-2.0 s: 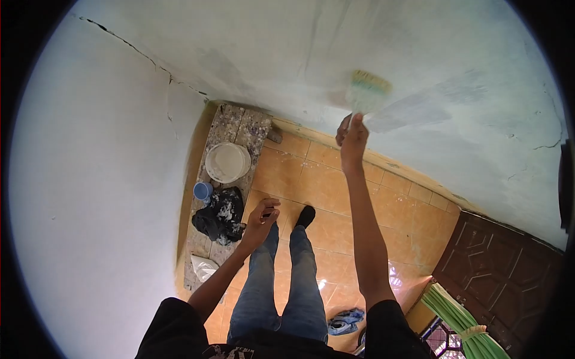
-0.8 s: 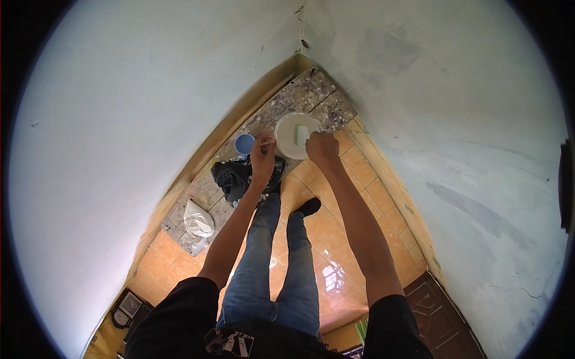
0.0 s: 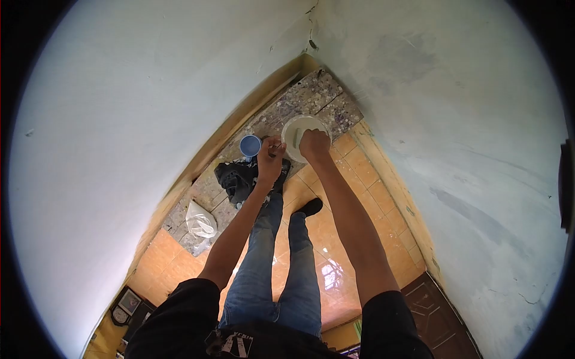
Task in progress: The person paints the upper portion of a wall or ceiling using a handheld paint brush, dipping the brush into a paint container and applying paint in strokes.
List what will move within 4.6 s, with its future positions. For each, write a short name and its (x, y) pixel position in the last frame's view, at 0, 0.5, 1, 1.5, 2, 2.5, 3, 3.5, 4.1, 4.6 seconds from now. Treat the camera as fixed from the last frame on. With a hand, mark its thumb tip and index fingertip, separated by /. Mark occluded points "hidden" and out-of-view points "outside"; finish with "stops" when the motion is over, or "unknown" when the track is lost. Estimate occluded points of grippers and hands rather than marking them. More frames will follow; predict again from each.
wide paint brush with yellow-green bristles: (298, 137) (301, 138) (302, 138) (312, 141) (320, 139) (322, 156) (446, 200) (443, 190) (460, 189) (402, 172)
left hand: (284, 145)/(279, 139) (284, 145)/(280, 138) (284, 145)/(279, 138) (284, 148)/(279, 141) (286, 146)/(282, 139) (284, 146)/(280, 140) (310, 157)/(306, 147) (346, 185)/(345, 176) (364, 197)/(362, 188) (358, 199)/(357, 192)
right hand: (306, 142)/(309, 140) (308, 142)/(310, 141) (310, 143)/(311, 141) (317, 151)/(327, 157) (330, 155)/(331, 162) (328, 178)/(326, 181) (434, 210)/(419, 207) (433, 199)/(418, 199) (450, 197)/(434, 194) (395, 180)/(385, 182)

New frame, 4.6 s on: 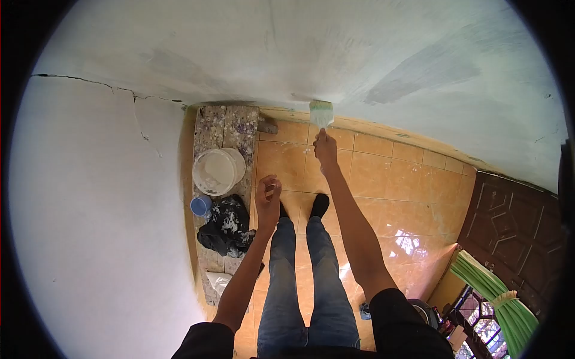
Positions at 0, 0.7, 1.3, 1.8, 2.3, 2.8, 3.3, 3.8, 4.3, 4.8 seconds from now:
wide paint brush with yellow-green bristles: (322, 117) (322, 96) (349, 73) (320, 112) (324, 129) (339, 71) (333, 117) (411, 25) (322, 92) (341, 25)
small white cigarette: (270, 191) (272, 182) (268, 184) (275, 188) (278, 190) (279, 193) (281, 193) (284, 200) (270, 215) hidden
left hand: (280, 185)/(276, 178) (283, 176)/(280, 168) (278, 177)/(275, 170) (286, 180)/(283, 173) (289, 182)/(286, 174) (291, 186)/(288, 179) (292, 185)/(289, 177) (295, 191)/(294, 183) (282, 207)/(280, 199) (274, 223)/(273, 216)
right hand: (322, 129)/(315, 141) (320, 115)/(314, 126) (350, 104)/(333, 127) (322, 133)/(315, 147) (321, 137)/(316, 149) (346, 106)/(334, 132) (334, 132)/(326, 144) (415, 73)/(381, 107) (327, 112)/(315, 133) (350, 65)/(328, 101)

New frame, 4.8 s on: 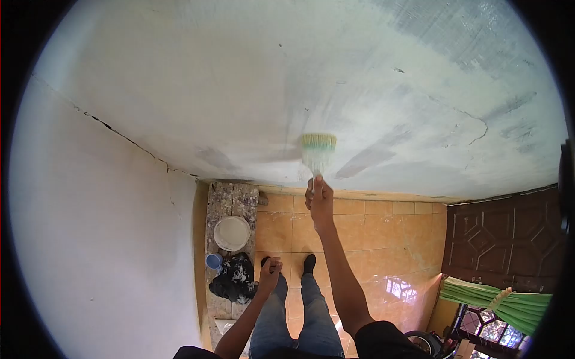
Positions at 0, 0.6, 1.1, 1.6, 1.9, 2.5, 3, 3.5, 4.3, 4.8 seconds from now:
wide paint brush with yellow-green bristles: (317, 155) (343, 142) (336, 156) (355, 142) (454, 79) (456, 91) (463, 84) (429, 91) (369, 144) (407, 143)
small white cigarette: hidden hidden hidden hidden hidden (307, 201) (299, 185) (330, 161) (330, 168) (366, 168)
left hand: (281, 264)/(279, 260) (271, 255)/(268, 249) (262, 257)/(260, 247) (274, 241)/(272, 230) (288, 217)/(284, 205) (323, 191)/(315, 178) (315, 179)/(310, 168) (344, 160)/(340, 151) (342, 165)/(338, 156) (379, 165)/(375, 157)
right hand: (321, 176)/(313, 191) (351, 176)/(335, 196) (342, 181)/(327, 200) (354, 167)/(344, 186) (455, 122)/(430, 150) (459, 123)/(438, 148) (466, 119)/(447, 150) (432, 129)/(412, 160) (376, 171)/(367, 192) (412, 166)/(402, 186)

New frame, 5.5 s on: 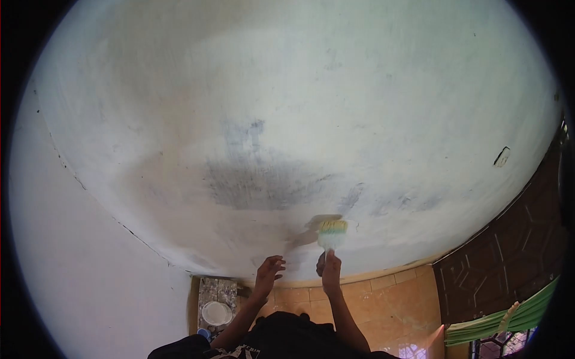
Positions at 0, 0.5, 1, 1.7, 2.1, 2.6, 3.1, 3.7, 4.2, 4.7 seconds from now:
wide paint brush with yellow-green bristles: (332, 236) (339, 231) (351, 219) (352, 206) (355, 215) (354, 227) (356, 233) (367, 214) (376, 214) (367, 222)
small white cigarette: hidden hidden hidden (305, 257) (308, 259) (313, 258) (317, 263) (325, 263) (321, 260) (322, 259)
right hand: (332, 249)/(325, 265) (340, 245)/(333, 262) (351, 237)/(342, 254) (355, 224)/(347, 239) (359, 235)/(350, 250) (356, 243)/(351, 257) (361, 248)/(356, 264) (372, 233)/(364, 249) (378, 231)/(371, 247) (372, 240)/(366, 255)

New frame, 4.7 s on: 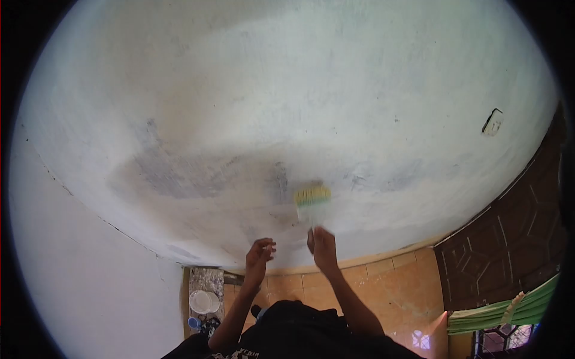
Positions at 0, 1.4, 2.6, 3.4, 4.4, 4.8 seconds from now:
wide paint brush with yellow-green bristles: (313, 206) (303, 233) (346, 205) (353, 197) (380, 183) (370, 208)
small white cigarette: (268, 247) (258, 259) (279, 258) (307, 244) (320, 235) (326, 238)
left hand: (270, 247)/(271, 242) (260, 259)/(262, 254) (282, 258)/(284, 253) (311, 241)/(311, 237) (325, 234)/(323, 228) (332, 238)/(328, 231)
right hand: (316, 227)/(314, 244) (309, 245)/(304, 260) (347, 228)/(338, 242) (354, 215)/(348, 230) (382, 207)/(373, 223) (374, 227)/(369, 242)

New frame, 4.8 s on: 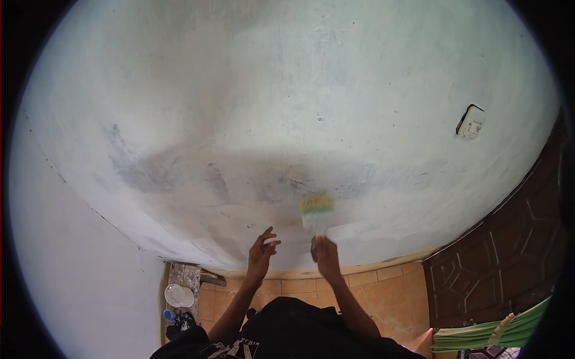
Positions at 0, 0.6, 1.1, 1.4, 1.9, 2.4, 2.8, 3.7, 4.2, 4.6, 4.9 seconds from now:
wide paint brush with yellow-green bristles: (318, 215) (325, 205) (329, 205) (324, 227) (333, 217) (333, 204) (334, 192) (306, 231) (288, 233) (277, 207) (255, 202)
small white cigarette: (270, 241) (270, 245) (272, 246) (275, 245) hidden hidden hidden hidden (253, 253) (235, 249) (231, 250)
left hand: (275, 242)/(275, 235) (274, 247)/(274, 241) (276, 247)/(276, 241) (280, 248)/(276, 235) (281, 245)/(277, 229) (284, 256)/(276, 237) (278, 258)/(276, 247) (269, 257)/(269, 250) (253, 255)/(255, 249) (236, 251)/(238, 245) (232, 252)/(235, 247)
right hand: (319, 236)/(316, 250) (325, 224)/(322, 241) (331, 226)/(324, 240) (325, 242)/(322, 255) (332, 234)/(328, 246) (333, 221)/(328, 235) (332, 217)/(325, 233) (309, 248)/(307, 264) (291, 247)/(287, 263) (276, 226)/(275, 241) (252, 224)/(252, 241)

